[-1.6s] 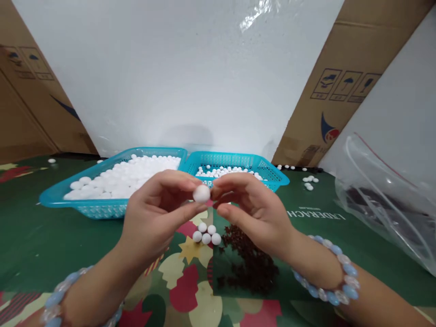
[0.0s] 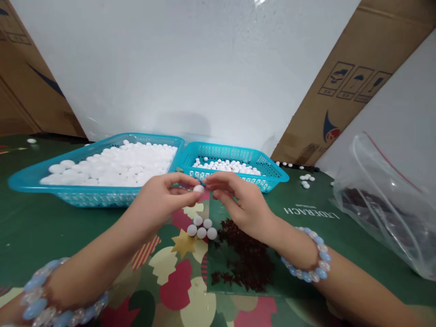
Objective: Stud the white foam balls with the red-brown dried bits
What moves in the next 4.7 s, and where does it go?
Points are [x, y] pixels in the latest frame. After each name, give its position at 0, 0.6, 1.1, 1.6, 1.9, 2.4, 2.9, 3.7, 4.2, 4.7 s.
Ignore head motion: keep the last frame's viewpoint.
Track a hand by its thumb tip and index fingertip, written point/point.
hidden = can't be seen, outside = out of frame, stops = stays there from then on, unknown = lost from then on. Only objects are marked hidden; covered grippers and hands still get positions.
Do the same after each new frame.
white foam ball: [199, 190] [185, 248] [191, 244] [192, 244] [192, 243] [195, 244] [193, 243] [195, 240] [195, 241] [191, 241]
left hand: [204, 192]/[200, 188] [183, 250]/[193, 250] [191, 250]/[186, 246] [195, 253]/[189, 248] [194, 250]/[188, 247] [195, 249]/[186, 249] [189, 244]/[181, 252] [188, 248]/[179, 254] [190, 245]/[180, 253] [182, 201]/[195, 200]
right hand: [218, 189]/[205, 184] [221, 237]/[216, 231] [221, 237]/[215, 232] [215, 234]/[214, 233] [217, 235]/[216, 235] [216, 238]/[216, 236] [217, 238]/[218, 234] [219, 239]/[219, 236] [218, 236]/[218, 235] [215, 237]/[217, 226]

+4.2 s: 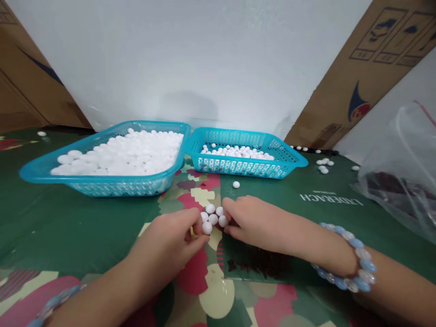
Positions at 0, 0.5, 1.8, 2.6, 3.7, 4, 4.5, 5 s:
red-brown dried bit: hidden hidden hidden [207, 175] [163, 155] [147, 148] outside [53, 64]
left hand: [203, 232]/[193, 241] [192, 189]/[204, 187] [200, 182]/[203, 185] [207, 178]/[208, 170] unknown
right hand: [230, 223]/[230, 222] [228, 224]/[229, 213] [224, 209]/[214, 197] [239, 212]/[230, 211] [254, 197]/[245, 198] [212, 176]/[201, 174] [140, 175]/[143, 173] [136, 159]/[138, 157]

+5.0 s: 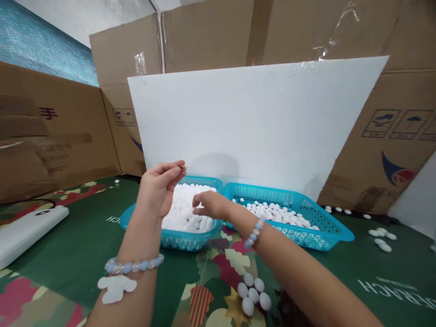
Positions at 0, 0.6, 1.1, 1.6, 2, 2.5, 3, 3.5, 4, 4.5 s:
white foam ball: hidden [250, 177] [264, 196] [265, 205] [267, 210] [268, 210] [278, 215] [289, 223] [287, 221] [291, 227]
red-brown dried bit: [183, 168] hidden hidden [306, 209] [297, 212] [295, 216] [305, 218] [304, 226] [308, 225] [313, 232]
left hand: [182, 168]/[180, 168] [260, 188]/[259, 193] [269, 200]/[270, 212] [271, 214]/[260, 219] [274, 221]/[270, 207] [269, 219]/[281, 203] [278, 221]/[284, 210] [294, 228]/[304, 221] [285, 223]/[295, 211] [284, 228]/[297, 218]
right hand: [193, 212]/[193, 209] [257, 190]/[244, 182] [272, 203]/[267, 205] [300, 209]/[306, 209] [298, 224]/[303, 215] [296, 222]/[304, 218] [301, 222]/[309, 208] [302, 230]/[314, 217] [308, 230]/[325, 217] [312, 235]/[331, 222]

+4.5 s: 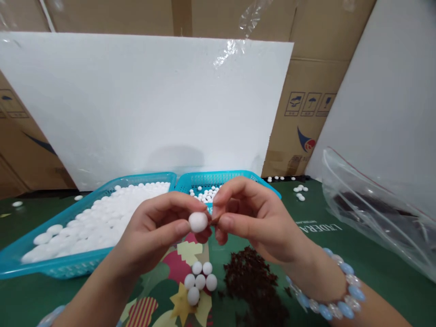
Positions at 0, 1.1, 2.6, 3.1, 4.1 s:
white foam ball: [198, 222] [203, 220] [206, 222] [203, 207] [293, 189]
red-brown dried bit: [213, 223] [213, 221] hidden [209, 202] [332, 148]
left hand: [192, 225]/[202, 210] [202, 221]/[206, 211] [205, 222]/[211, 220] [206, 213]/[204, 189] [285, 190]/[301, 190]
right hand: [216, 225]/[224, 208] [215, 221]/[228, 210] [214, 214]/[219, 221] [214, 203]/[211, 199] [338, 144]/[337, 132]

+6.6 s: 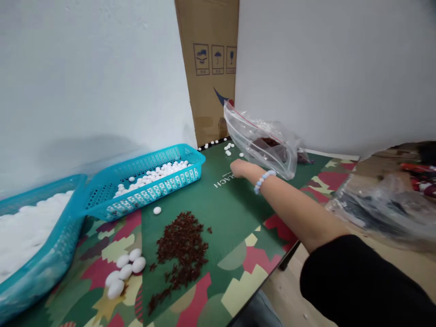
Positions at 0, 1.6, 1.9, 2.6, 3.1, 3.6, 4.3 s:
white foam ball: hidden hidden outside [30, 219] [25, 235] [36, 234] [45, 233]
red-brown dried bit: hidden hidden hidden [34, 222] [24, 232] [30, 233] [43, 230]

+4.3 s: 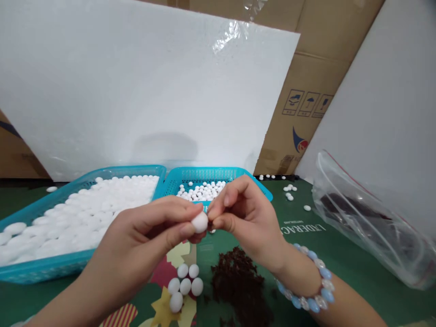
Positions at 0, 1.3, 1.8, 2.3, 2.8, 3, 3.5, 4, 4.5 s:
white foam ball: [200, 223] [203, 249] hidden hidden hidden hidden [203, 289] [205, 285] [207, 282]
red-brown dried bit: [210, 223] hidden hidden hidden hidden hidden hidden [202, 246] hidden
left hand: [199, 224]/[211, 229] [202, 243]/[209, 267] unknown
right hand: [206, 222]/[233, 209] [208, 239]/[233, 253] [186, 279]/[235, 261] unknown

